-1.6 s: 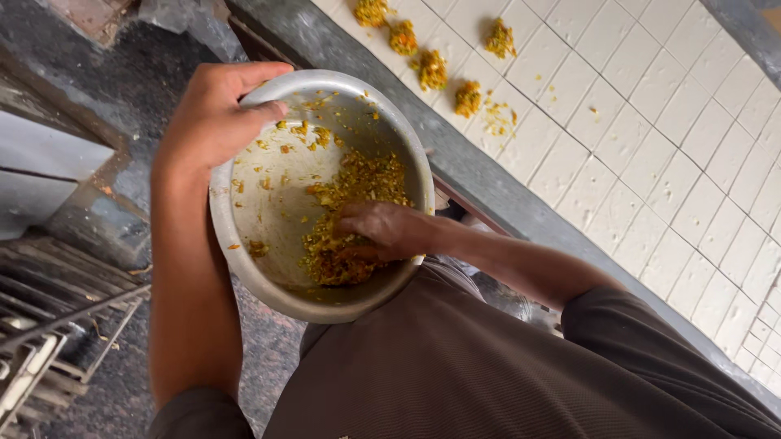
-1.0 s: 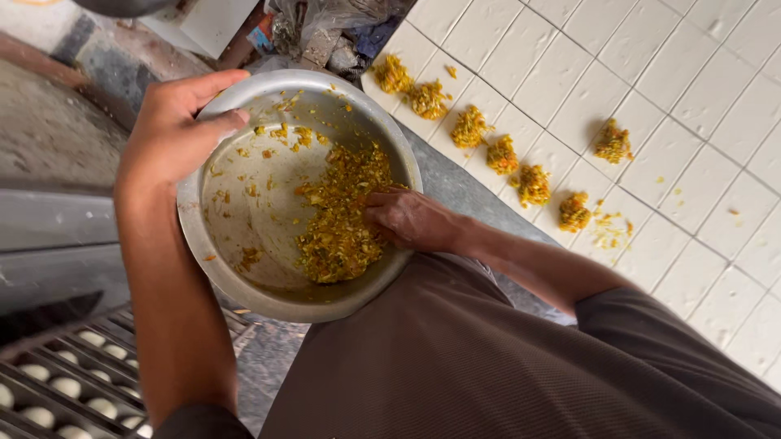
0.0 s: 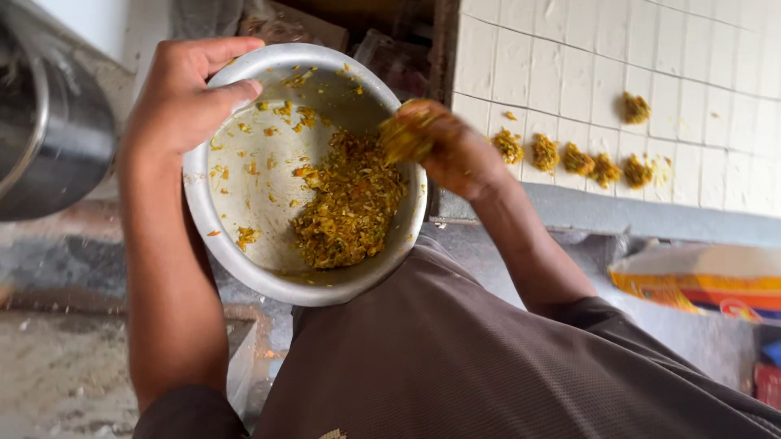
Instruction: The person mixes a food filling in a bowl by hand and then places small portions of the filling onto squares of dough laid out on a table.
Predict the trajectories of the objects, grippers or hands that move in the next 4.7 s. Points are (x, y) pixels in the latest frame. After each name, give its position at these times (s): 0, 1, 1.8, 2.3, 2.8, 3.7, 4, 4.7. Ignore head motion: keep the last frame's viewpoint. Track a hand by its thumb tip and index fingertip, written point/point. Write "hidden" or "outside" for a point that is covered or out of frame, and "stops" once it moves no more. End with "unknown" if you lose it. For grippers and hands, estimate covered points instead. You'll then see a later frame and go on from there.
round metal bowl of filling: (305, 174) outside hidden hidden outside hidden hidden outside
portion of yellow filling: (406, 134) (471, 61) stops
left hand: (257, 89)/(260, 48) outside unknown
right hand: (421, 119)/(403, 118) (495, 40)/(493, 29) (327, 34)/(333, 38) (353, 40)/(359, 20) outside outside (345, 6)/(346, 8) (368, 38)/(357, 31)

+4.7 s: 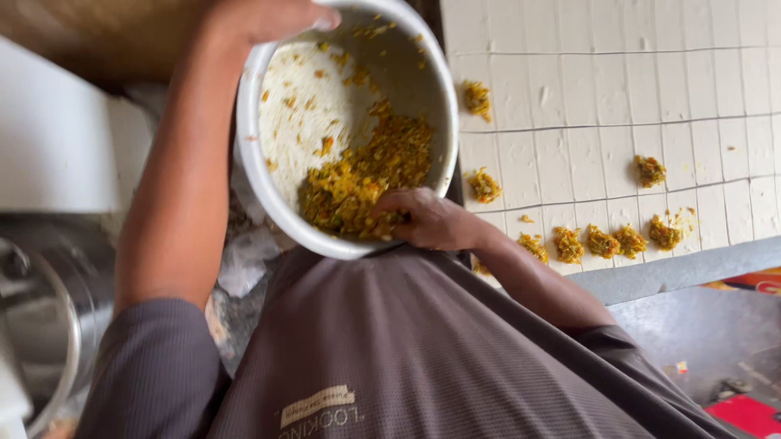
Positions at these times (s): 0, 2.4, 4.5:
round metal bowl of filling: (348, 122) (352, 136) (358, 148)
left hand: (334, 19)/(337, 2) (336, 34)/(327, 34) (334, 57)/(345, 32)
right hand: (387, 228)/(372, 216) (407, 210)/(397, 204) (406, 236)/(391, 229)

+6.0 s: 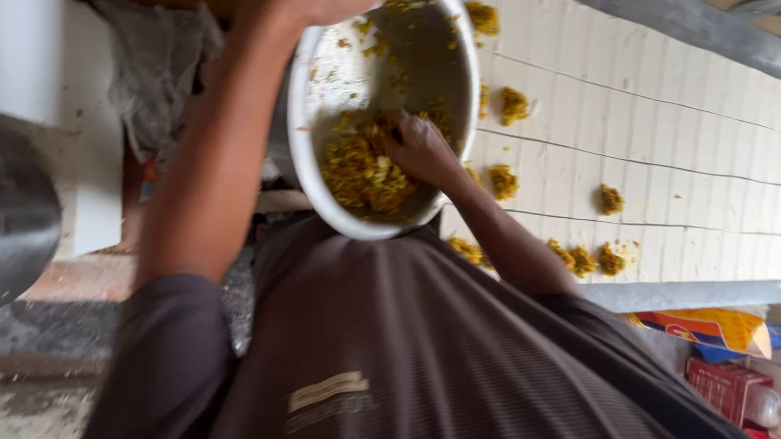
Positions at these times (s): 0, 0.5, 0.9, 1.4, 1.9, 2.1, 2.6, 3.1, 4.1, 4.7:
round metal bowl of filling: (373, 103) (370, 105) (377, 96) (369, 81) (338, 61) (329, 60) (338, 66) (323, 106) (334, 280) (438, 418)
portion of yellow filling: hidden hidden (391, 183) (526, 41) (508, 24) (514, 29) stops
portion of yellow filling: hidden hidden hidden hidden hidden hidden hidden hidden (359, 337) (546, 348)
right hand: (378, 136)/(381, 118) (401, 189)/(394, 179) (400, 194)/(380, 181) (540, 26)/(516, 32) (554, 10)/(544, 7) outside (370, 104)/(363, 80) (314, 198)/(319, 190) (367, 356)/(350, 352) (592, 323)/(578, 330)

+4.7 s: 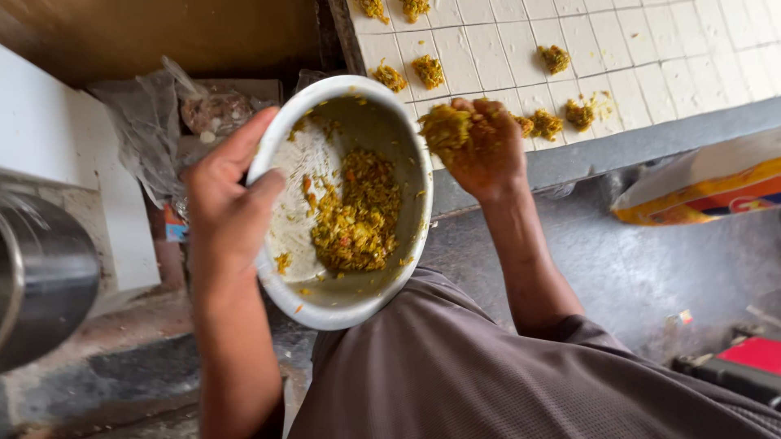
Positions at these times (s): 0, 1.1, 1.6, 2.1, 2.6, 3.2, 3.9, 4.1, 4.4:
round metal bowl of filling: (340, 201) (466, 185) (494, 110) (479, 118) (462, 132) (479, 119) (486, 112) (522, 60) (480, 126)
portion of yellow filling: (444, 129) (458, 64) (481, 64) (481, 64) (481, 64) hidden hidden hidden hidden
left hand: (279, 173)/(271, 109) (445, 195)/(389, 146) (453, 97)/(432, 31) (431, 97)/(430, 37) (409, 113)/(408, 58) (431, 97)/(438, 40) (501, 72)/outside outside outside
right hand: (489, 99)/(471, 103) (464, 36)/(452, 38) (518, 104)/(498, 74) (473, 48)/(471, 38) (487, 32)/(482, 27) (503, 78)/(486, 53) (510, 63)/(518, 55) (550, 30)/(559, 19) (513, 83)/(507, 68)

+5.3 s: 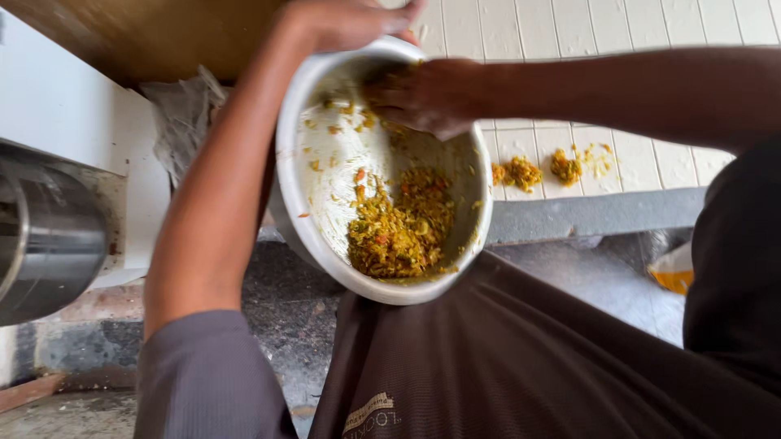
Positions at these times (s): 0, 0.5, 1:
left hand: (414, 9)/(411, 46) (381, 32)/(386, 57) (361, 63)/(366, 73)
right hand: (425, 136)/(384, 115) (432, 225)/(420, 242) (407, 188)/(400, 187)

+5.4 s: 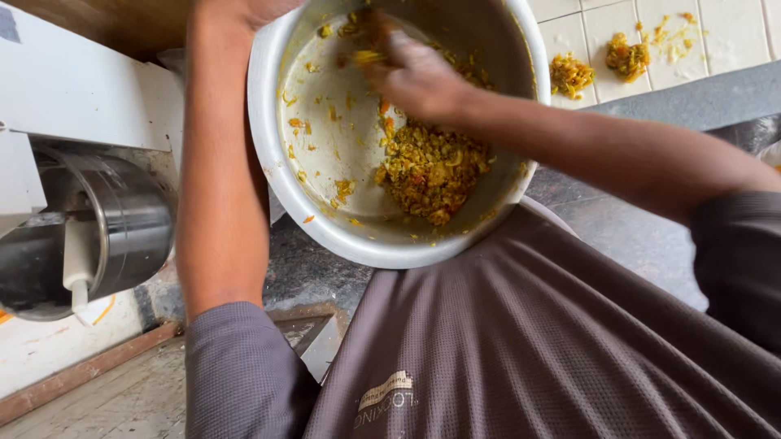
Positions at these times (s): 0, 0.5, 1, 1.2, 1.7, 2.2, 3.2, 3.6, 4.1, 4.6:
round metal bowl of filling: hidden hidden (381, 106) (390, 97) (401, 101) (378, 89) (384, 87) (393, 92) hidden hidden
portion of yellow filling: hidden hidden hidden hidden hidden (476, 102) outside stops
portion of yellow filling: hidden hidden hidden hidden hidden hidden hidden hidden (443, 172) (495, 116)
right hand: (371, 74)/(360, 59) (354, 127)/(354, 122) (416, 194)/(411, 189) (455, 177)/(443, 169) (481, 155)/(472, 145) (481, 98)/(461, 111) (431, 8)/outside (444, 143)/(438, 137) (443, 179)/(435, 173) (515, 90)/(492, 121)

